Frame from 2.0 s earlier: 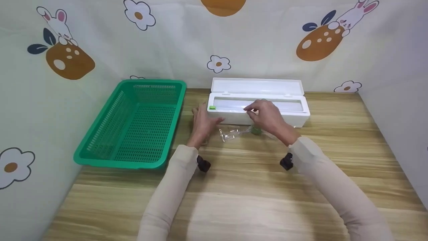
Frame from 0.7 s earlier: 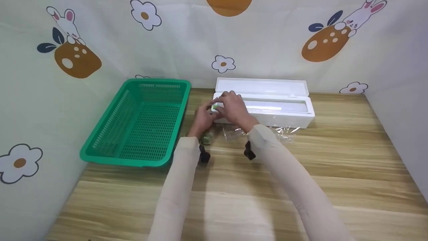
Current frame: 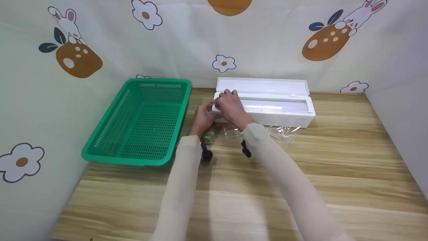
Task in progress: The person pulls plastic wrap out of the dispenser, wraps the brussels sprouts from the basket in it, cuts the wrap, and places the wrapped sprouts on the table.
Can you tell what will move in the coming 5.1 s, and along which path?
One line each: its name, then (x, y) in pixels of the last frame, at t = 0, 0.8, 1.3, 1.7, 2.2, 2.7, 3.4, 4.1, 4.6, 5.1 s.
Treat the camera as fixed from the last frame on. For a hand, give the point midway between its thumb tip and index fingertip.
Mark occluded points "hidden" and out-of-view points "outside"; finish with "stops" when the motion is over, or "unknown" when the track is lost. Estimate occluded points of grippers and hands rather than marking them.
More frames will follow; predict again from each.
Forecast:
right hand: (216, 109) (254, 110) (256, 110) (270, 111) (297, 112) (303, 109) (307, 109) (299, 113) (299, 112) (303, 110)

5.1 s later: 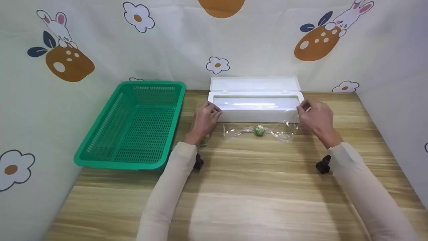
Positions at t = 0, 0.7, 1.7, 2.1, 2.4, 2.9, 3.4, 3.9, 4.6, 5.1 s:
left hand: (218, 114) (222, 123) (223, 139) (238, 127) (252, 130) (256, 136) (258, 134) (256, 134) (258, 130) (256, 146)
right hand: (297, 110) (298, 123) (298, 141) (290, 125) (269, 129) (261, 135) (259, 135) (258, 135) (261, 131) (262, 127)

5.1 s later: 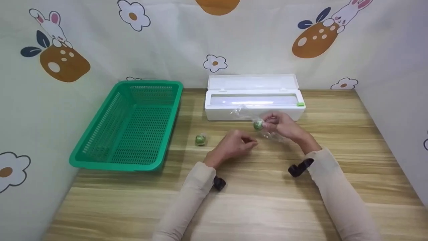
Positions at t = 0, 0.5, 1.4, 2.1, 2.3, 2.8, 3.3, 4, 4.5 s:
sheet of clear plastic wrap: (259, 125) (256, 126) (245, 123) (249, 124) stops
brussels sprout: (258, 125) (254, 126) (244, 121) (248, 123) (249, 124) (252, 128) (254, 131) stops
left hand: (255, 144) (249, 127) (241, 121) (245, 124) (245, 124) (248, 128) stops
right hand: (260, 126) (255, 129) (251, 131) (248, 131) (251, 129) (254, 126) (255, 124) (254, 126) (249, 130)

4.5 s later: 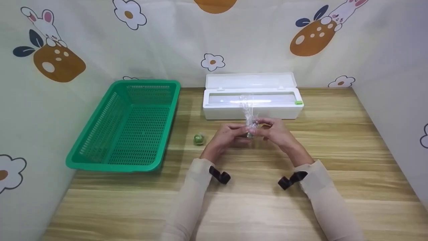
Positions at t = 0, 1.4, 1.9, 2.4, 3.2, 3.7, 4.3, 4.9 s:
sheet of clear plastic wrap: (250, 122) (252, 132) (249, 136) (254, 137) (249, 132) (247, 129) (248, 131) (249, 132)

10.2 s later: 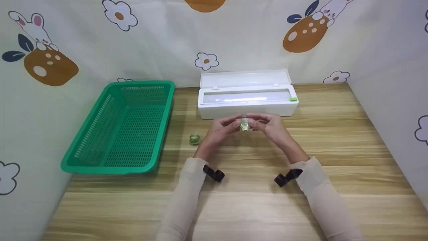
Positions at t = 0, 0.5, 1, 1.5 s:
sheet of clear plastic wrap: (245, 125) (244, 118) (235, 124) (218, 141)
brussels sprout: (245, 125) (244, 118) (235, 124) (218, 141)
left hand: (239, 122) (237, 118) (228, 125) (214, 143)
right hand: (245, 121) (244, 120) (234, 128) (220, 144)

